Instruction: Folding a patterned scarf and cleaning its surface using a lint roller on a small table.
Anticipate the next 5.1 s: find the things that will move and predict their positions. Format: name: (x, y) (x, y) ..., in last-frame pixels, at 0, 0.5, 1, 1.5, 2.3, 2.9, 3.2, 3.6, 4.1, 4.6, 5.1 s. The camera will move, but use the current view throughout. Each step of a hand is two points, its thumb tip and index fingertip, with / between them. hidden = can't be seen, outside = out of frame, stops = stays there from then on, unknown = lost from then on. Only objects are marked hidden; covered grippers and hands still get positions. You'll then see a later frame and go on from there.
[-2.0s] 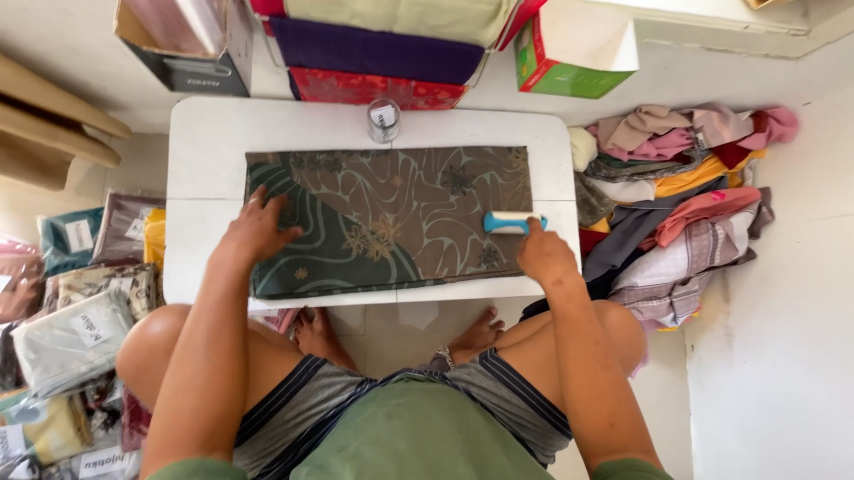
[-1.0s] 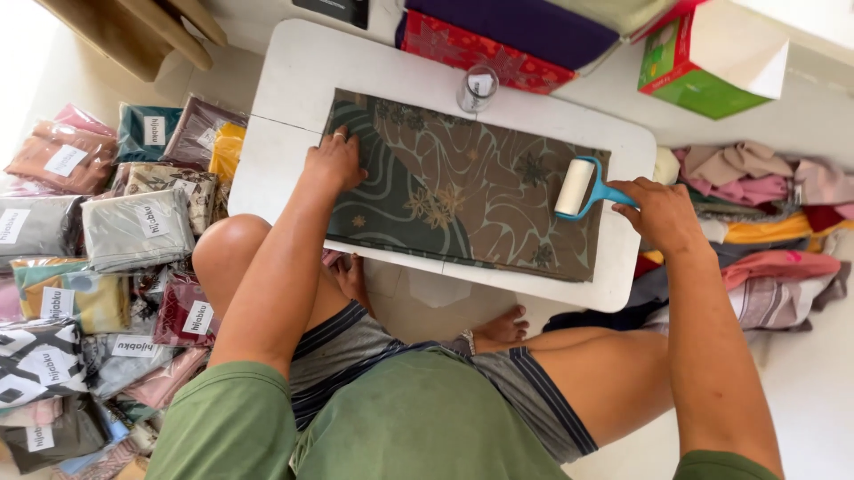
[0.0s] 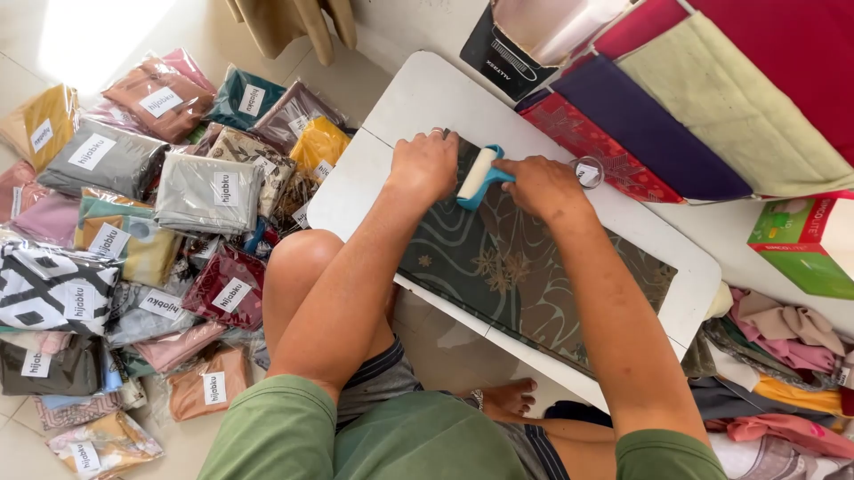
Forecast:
blue lint roller: (480, 176) (470, 156) (519, 237) (457, 211) (433, 230) (429, 237) (456, 246) (629, 347) (620, 349) (683, 280) (638, 385)
left hand: (443, 166)/(445, 142) (449, 162)/(447, 141) (449, 165)/(451, 141) (456, 167)/(453, 145) (461, 171)/(461, 143) (470, 178)/(473, 151) (439, 194)/(448, 176) (407, 227)/(444, 184) (440, 233)/(442, 209) (445, 236)/(447, 211) (464, 234)/(461, 206)
right hand: (506, 182)/(493, 163) (493, 180)/(481, 155) (551, 253)/(539, 233) (481, 217)/(469, 199) (453, 246)/(441, 222) (441, 253)/(432, 227) (487, 279)/(479, 248) (662, 379)/(647, 347) (618, 381)/(632, 362) (678, 315)/(694, 298) (657, 433)/(654, 401)

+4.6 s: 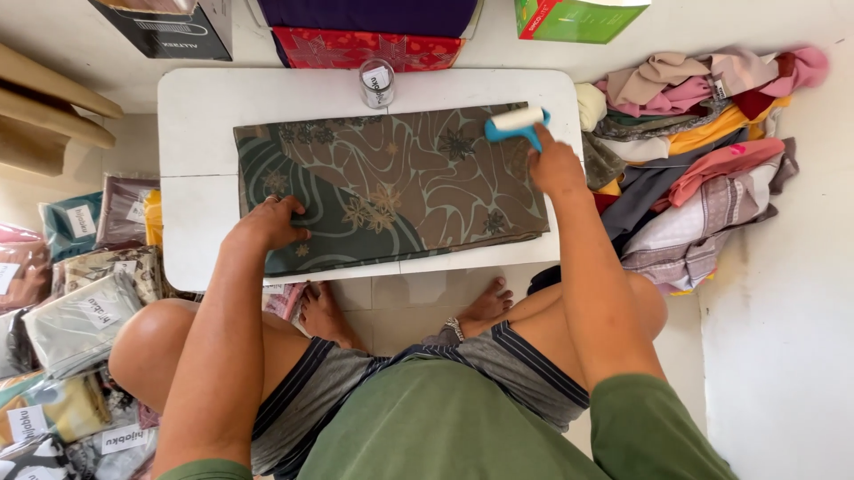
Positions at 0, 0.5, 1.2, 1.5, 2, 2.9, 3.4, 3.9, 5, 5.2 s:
blue lint roller: (518, 124) (531, 234) (297, 233) (317, 233) (429, 149) (312, 159) (253, 172) (456, 213) (510, 204) (518, 211)
left hand: (307, 235)/(297, 214) (314, 222)/(300, 201) (295, 192)/(277, 158) (287, 187)/(271, 153) (282, 181)/(255, 146) (251, 193)/(241, 160) (234, 178)/(238, 139) (265, 187)/(249, 153) (266, 189)/(257, 161) (268, 193)/(258, 163)
right hand: (534, 155)/(538, 131) (567, 260)/(552, 236) (347, 240)/(317, 226) (364, 235)/(339, 220) (465, 151)/(450, 140) (347, 160)/(329, 149) (302, 178)/(277, 158) (484, 234)/(475, 209) (525, 226)/(529, 208) (549, 229)/(539, 208)

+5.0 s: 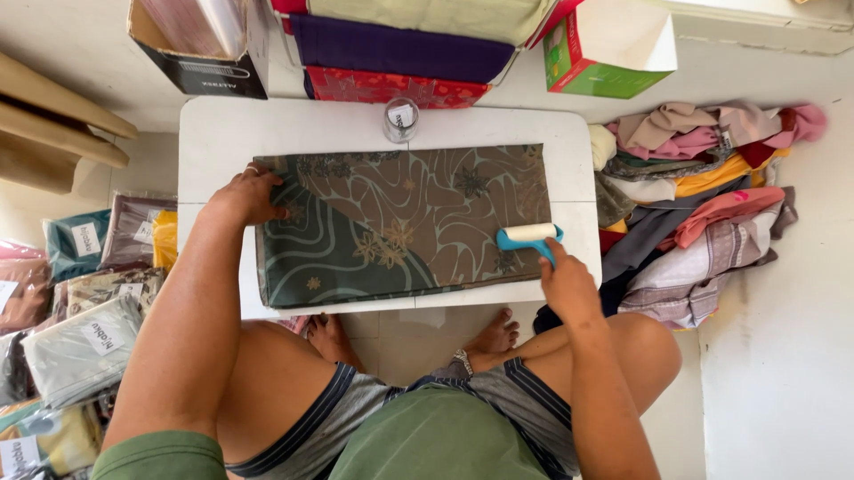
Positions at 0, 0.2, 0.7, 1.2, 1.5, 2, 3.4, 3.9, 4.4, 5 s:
blue lint roller: (530, 237) (538, 245) (469, 257) (287, 290) (409, 268) (546, 247) (291, 216) (334, 187) (297, 190) (539, 206)
left hand: (287, 212)/(279, 183) (288, 216)/(279, 185) (279, 237)/(288, 214) (267, 235)/(285, 224) (288, 256)/(284, 219) (294, 244)/(279, 221) (265, 195)/(255, 174) (256, 191)/(258, 164) (267, 207)/(268, 168) (283, 205)/(270, 182)
right hand: (545, 259)/(548, 242) (570, 264)/(560, 243) (507, 263)/(489, 249) (328, 293)/(307, 277) (451, 275)/(431, 259) (574, 277)/(571, 250) (326, 216)/(308, 201) (363, 186)/(347, 175) (339, 194)/(318, 177) (559, 232)/(558, 209)

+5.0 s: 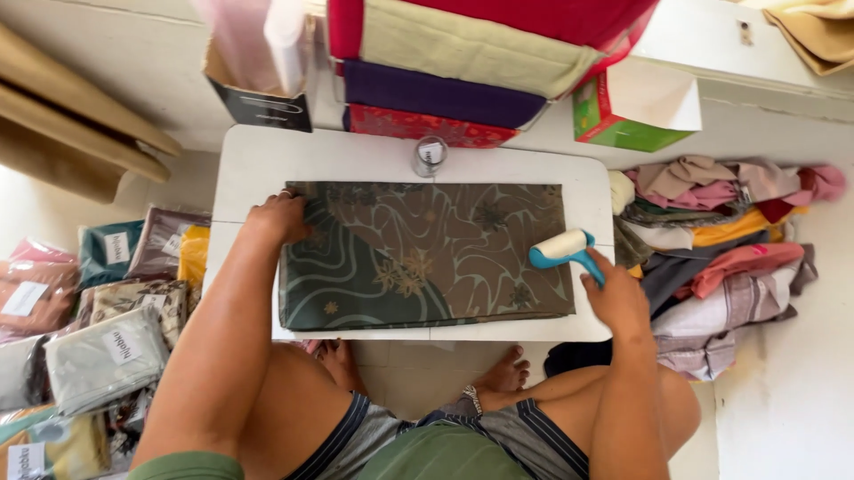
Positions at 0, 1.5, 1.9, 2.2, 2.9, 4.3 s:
blue lint roller: (563, 249) (511, 304) (341, 300) (329, 302) (578, 306) (504, 226)
left hand: (314, 227)/(303, 203) (317, 228)/(316, 217) (314, 227)/(317, 215) (315, 248)/(319, 204) (302, 249)/(315, 203) (293, 228)/(299, 209)
right hand: (583, 277)/(582, 254) (549, 316)/(527, 298) (380, 312)/(355, 292) (374, 317)/(352, 295) (604, 330)/(599, 303) (543, 229)/(520, 214)

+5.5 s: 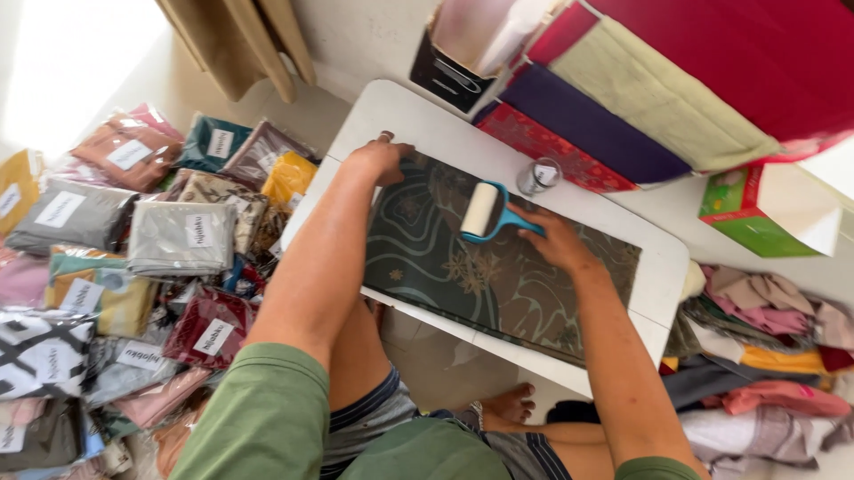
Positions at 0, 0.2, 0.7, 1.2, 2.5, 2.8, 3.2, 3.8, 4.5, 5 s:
blue lint roller: (484, 212) (566, 242) (629, 283) (618, 254) (494, 216) (418, 178) (446, 226) (426, 251) (447, 263) (630, 326)
left hand: (399, 176)/(408, 152) (395, 186)/(403, 163) (408, 182)/(401, 143) (475, 192)/(462, 146) (446, 160)/(449, 131) (399, 151)/(401, 149) (413, 162)/(454, 136) (416, 160)/(442, 140) (404, 225)/(396, 215) (382, 243)/(382, 233)
right hand: (522, 235)/(509, 207) (603, 266)/(597, 243) (648, 319)/(656, 299) (636, 281)/(644, 269) (524, 232)/(517, 211) (449, 190)/(441, 172) (473, 235)/(464, 210) (455, 259)/(437, 242) (496, 288)/(478, 271) (688, 360)/(668, 335)

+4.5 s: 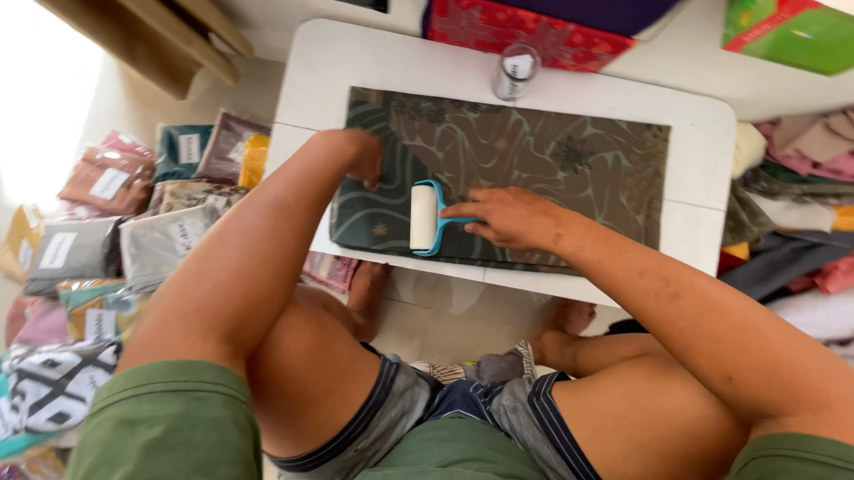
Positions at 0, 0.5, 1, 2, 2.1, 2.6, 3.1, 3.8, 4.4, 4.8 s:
blue lint roller: (428, 217) (654, 235) (630, 201) (638, 220) (620, 219) (465, 230) (537, 189) (762, 61) (798, 56) (798, 56)
green and brown patterned scarf: (498, 181) (498, 181) (498, 181) (498, 181) (498, 181) (498, 181) (498, 181) (498, 181) (498, 181) (496, 201)
left hand: (371, 190)/(361, 182) (349, 215)/(351, 205) (370, 173)/(372, 152) (375, 196)/(375, 193) (375, 208)/(379, 212) (370, 173)/(368, 169) (370, 179)/(368, 168) (369, 134)/(376, 121) (381, 140)/(406, 99) (379, 143)/(392, 130)
right hand: (471, 229)/(449, 216) (722, 254)/(692, 232) (667, 221)/(670, 198) (702, 239)/(665, 210) (690, 238)/(648, 210) (507, 244)/(478, 223) (620, 195)/(576, 165) (784, 74)/outside (608, 173)/(600, 125) (616, 181)/(618, 168)

